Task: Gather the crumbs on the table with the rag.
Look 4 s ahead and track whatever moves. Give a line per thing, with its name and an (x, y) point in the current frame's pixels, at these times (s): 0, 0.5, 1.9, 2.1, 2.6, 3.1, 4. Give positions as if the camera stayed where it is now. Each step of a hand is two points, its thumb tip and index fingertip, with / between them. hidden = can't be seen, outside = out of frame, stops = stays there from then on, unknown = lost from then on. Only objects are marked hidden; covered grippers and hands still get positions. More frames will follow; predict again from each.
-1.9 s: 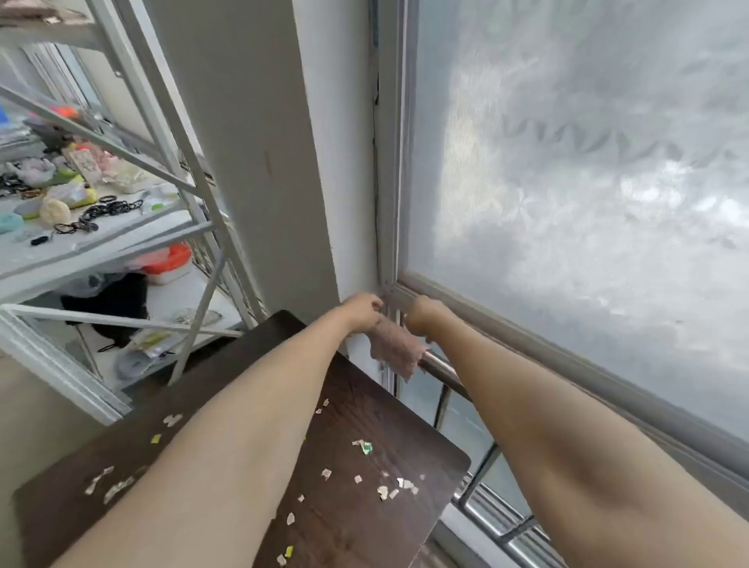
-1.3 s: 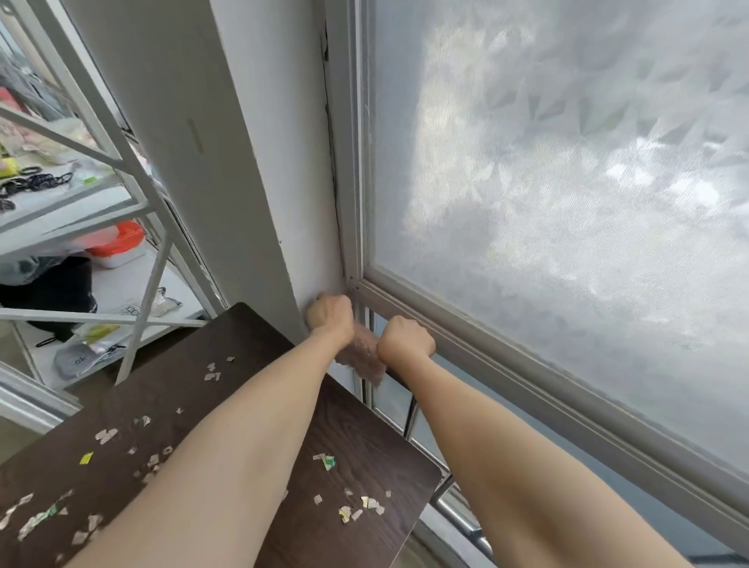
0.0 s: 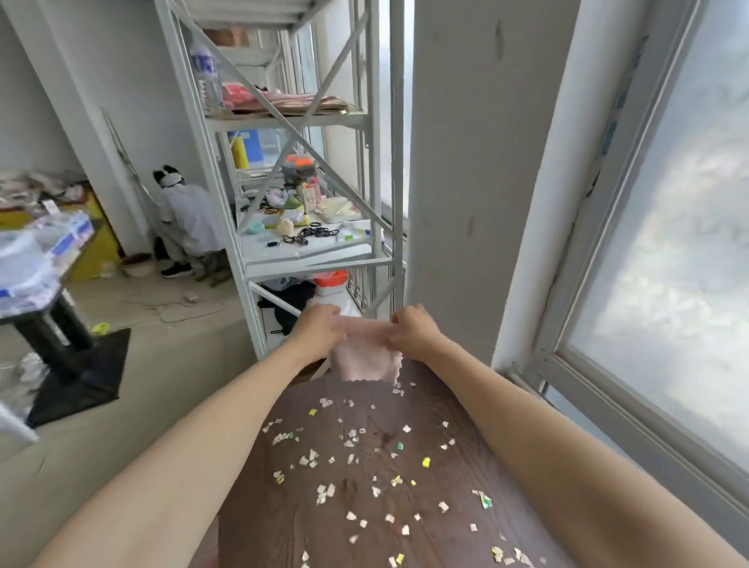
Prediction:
small pink rag: (365, 349) (343, 340) (366, 395) (382, 400) (419, 354) (406, 373) (360, 371)
white, green and yellow paper crumbs: (372, 474) (372, 474) (372, 474) (372, 474) (372, 474) (350, 454) (330, 456)
left hand: (343, 333)/(339, 328) (318, 316)/(325, 329) (360, 397)/(356, 373) (360, 407)/(353, 388) (333, 407)/(336, 398) (264, 420)/(266, 408) (240, 450)/(238, 434)
right hand: (397, 337)/(399, 336) (364, 309)/(366, 324) (364, 391)/(370, 395) (380, 395)/(385, 396) (421, 356)/(425, 361) (417, 379)/(414, 376) (369, 378)/(365, 375)

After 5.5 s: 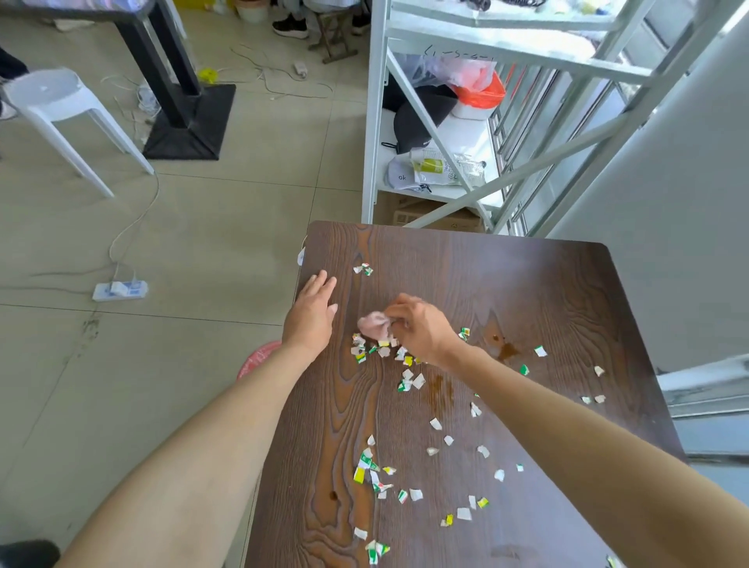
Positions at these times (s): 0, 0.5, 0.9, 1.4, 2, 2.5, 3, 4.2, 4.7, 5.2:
small pink rag: (374, 326) (355, 284) (374, 394) (456, 333) (556, 325) (438, 385) (461, 340) (496, 406) (596, 419) (515, 451)
white, green and yellow paper crumbs: (410, 404) (409, 409) (418, 436) (406, 419) (407, 424) (385, 421) (389, 421) (388, 424) (396, 421) (397, 418)
left hand: (331, 301)/(331, 273) (327, 310)/(325, 280) (325, 311)/(325, 284) (367, 330)/(378, 304) (402, 326)/(412, 301) (427, 326)/(445, 306) (422, 331)/(438, 306) (458, 343)/(471, 320) (466, 362)/(480, 342) (454, 360)/(471, 343)
right hand: (400, 321)/(387, 326) (375, 283)/(357, 275) (388, 376)/(371, 383) (478, 345)/(459, 322) (580, 337)/(563, 324) (460, 402)/(442, 380) (479, 357)/(465, 334) (518, 430)/(506, 404) (615, 445)/(606, 424) (533, 483)/(523, 449)

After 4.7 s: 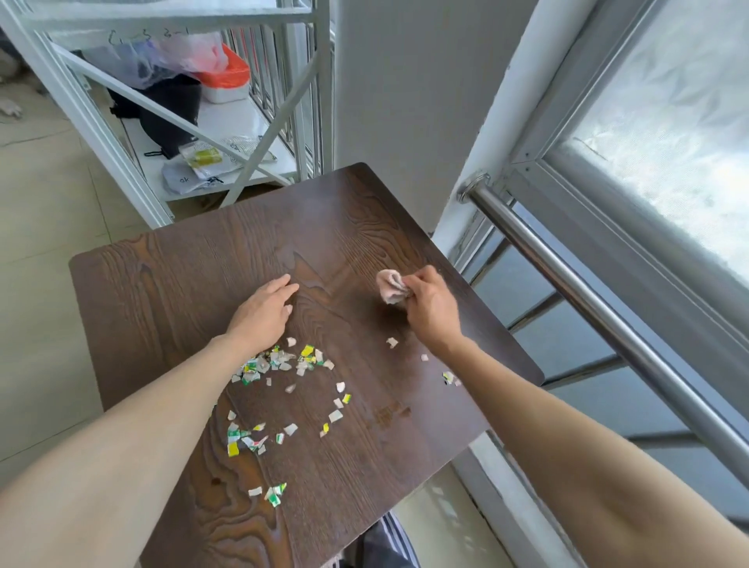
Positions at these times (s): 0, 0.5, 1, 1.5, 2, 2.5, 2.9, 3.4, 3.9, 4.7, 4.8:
small pink rag: (392, 287) (351, 344) (421, 332) (373, 351) (487, 351) (351, 377) (428, 378) (294, 392) (330, 422) (299, 457) (289, 474)
white, green and yellow paper crumbs: (281, 392) (284, 395) (284, 395) (284, 398) (287, 394) (299, 398) (286, 394) (256, 403) (254, 403) (224, 401) (223, 403)
left hand: (286, 302)/(293, 281) (277, 307)/(287, 286) (277, 308)/(288, 286) (280, 308)/(287, 286) (280, 318)/(281, 295) (266, 331)/(266, 306) (219, 358)/(214, 332) (159, 413)/(158, 378) (160, 415)/(158, 379) (154, 419)/(157, 379) (152, 423)/(156, 380)
right hand: (409, 296)/(400, 287) (372, 358)/(357, 340) (437, 339)/(428, 336) (391, 358)/(383, 357) (507, 366)/(497, 353) (375, 391)/(359, 382) (447, 388)/(435, 371) (312, 398)/(300, 375) (348, 443)/(337, 420) (319, 480)/(308, 461) (301, 514)/(300, 484)

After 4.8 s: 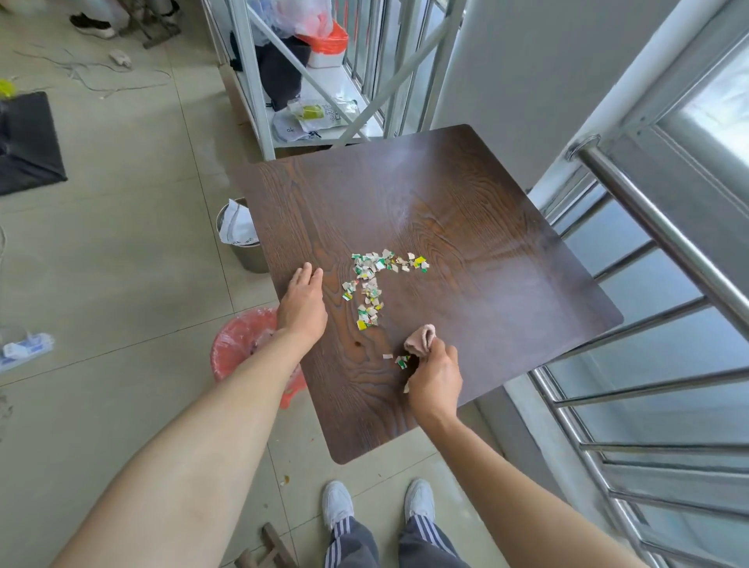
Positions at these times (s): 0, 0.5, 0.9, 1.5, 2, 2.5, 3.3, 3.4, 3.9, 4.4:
small pink rag: (419, 343) (363, 296) (380, 284) (397, 276) (441, 246) (330, 235) (303, 239) (310, 234) (360, 266) (324, 238)
white, green and yellow paper crumbs: (372, 282) (373, 266) (355, 261) (359, 261) (361, 262) (327, 268) (326, 271) (326, 269) (322, 267) (304, 250)
left hand: (311, 293)/(313, 263) (300, 298)/(310, 263) (297, 299)/(309, 263) (302, 302)/(308, 261) (331, 312)/(310, 283) (333, 312)/(311, 283) (333, 314)/(310, 288) (332, 314)/(311, 288) (332, 323)/(311, 296) (330, 322)/(308, 295)
right hand: (430, 371)/(426, 353) (353, 312)/(371, 302) (383, 284)/(380, 282) (405, 277)/(396, 273) (447, 261)/(441, 246) (346, 243)/(332, 237) (321, 234)/(304, 237) (329, 226)/(318, 233) (364, 276)/(366, 263) (323, 257)/(325, 241)

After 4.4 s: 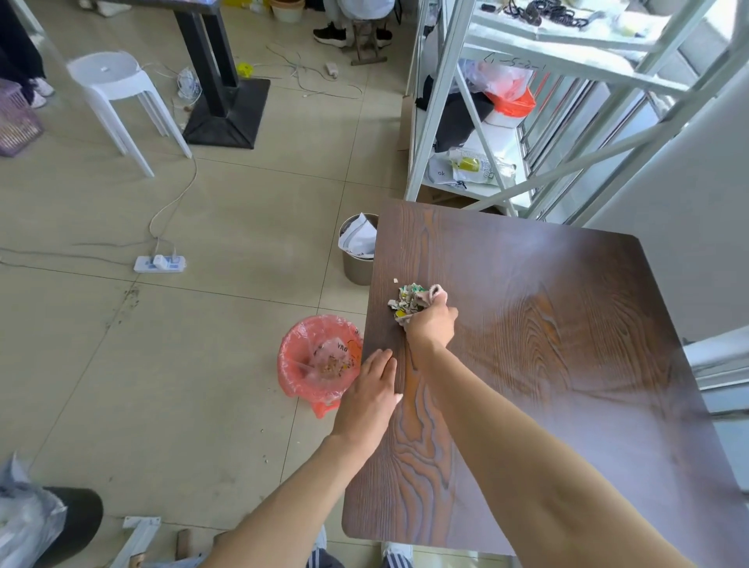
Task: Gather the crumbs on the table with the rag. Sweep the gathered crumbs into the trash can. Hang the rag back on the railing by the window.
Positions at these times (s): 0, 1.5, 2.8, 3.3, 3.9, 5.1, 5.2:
small pink rag: (432, 299) (354, 271) (334, 281) (358, 282) (478, 321) outside outside
white, green and yellow paper crumbs: (408, 302) (349, 309) (322, 362) (322, 362) hidden hidden hidden
left hand: (401, 384)/(392, 347) (406, 376)/(407, 332) (400, 375)/(397, 332) (396, 361)/(394, 334) (487, 327)/(485, 309) outside outside
right hand: (422, 316)/(430, 301) (370, 283)/(353, 261) (347, 270)/(344, 283) (377, 272)/(380, 292) (480, 286)/(480, 325) outside outside

